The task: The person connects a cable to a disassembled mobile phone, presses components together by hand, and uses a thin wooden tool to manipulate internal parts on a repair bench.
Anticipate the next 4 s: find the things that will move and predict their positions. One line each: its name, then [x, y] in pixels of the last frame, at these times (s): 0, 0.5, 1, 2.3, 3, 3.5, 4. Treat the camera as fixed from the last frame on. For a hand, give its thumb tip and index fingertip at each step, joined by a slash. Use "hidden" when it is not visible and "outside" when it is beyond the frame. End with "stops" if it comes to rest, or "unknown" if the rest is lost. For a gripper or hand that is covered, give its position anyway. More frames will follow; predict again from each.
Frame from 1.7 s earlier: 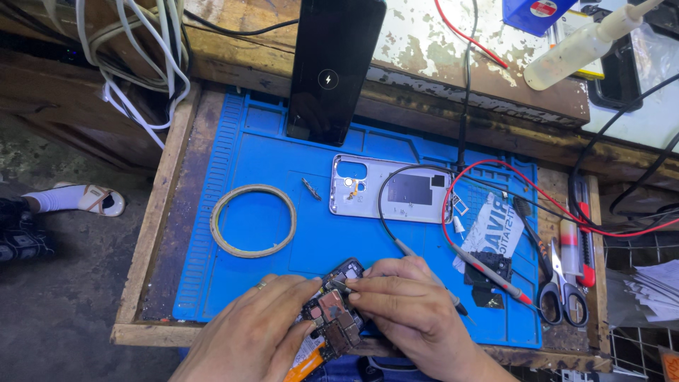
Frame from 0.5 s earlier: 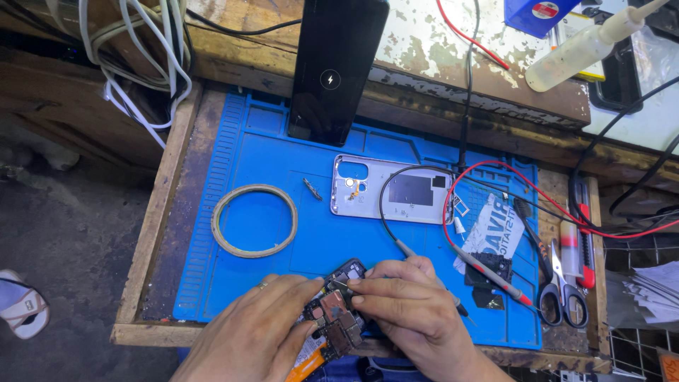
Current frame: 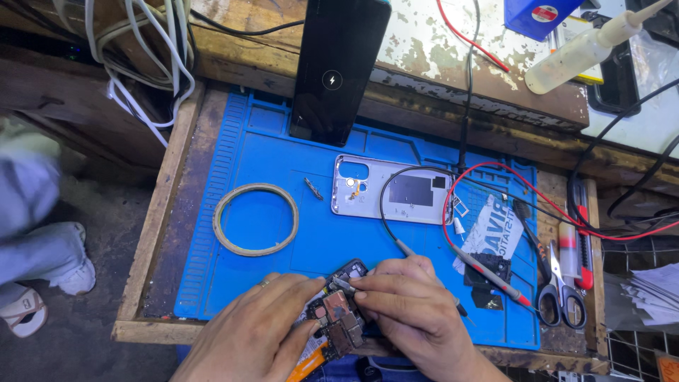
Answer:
disassembled phone body with orange-striped battery: [318, 326] [318, 328] [318, 327] [319, 319] [316, 320] [338, 305] [338, 302]
phone motherboard with copper shields: [338, 315] [339, 316] [341, 315] [341, 304] [343, 299] [354, 275] [344, 272]
left hand: [311, 324]/[313, 284] [315, 325]/[320, 282] [319, 324]/[325, 284] [311, 323]/[324, 280] [302, 311]/[310, 255] [321, 303]/[313, 240] [323, 306]/[304, 251]
right hand: [375, 314]/[360, 296] [369, 316]/[359, 297] [375, 319]/[362, 299] [334, 350]/[357, 302] [332, 350]/[357, 300] [368, 329]/[377, 282] [370, 319]/[366, 276]

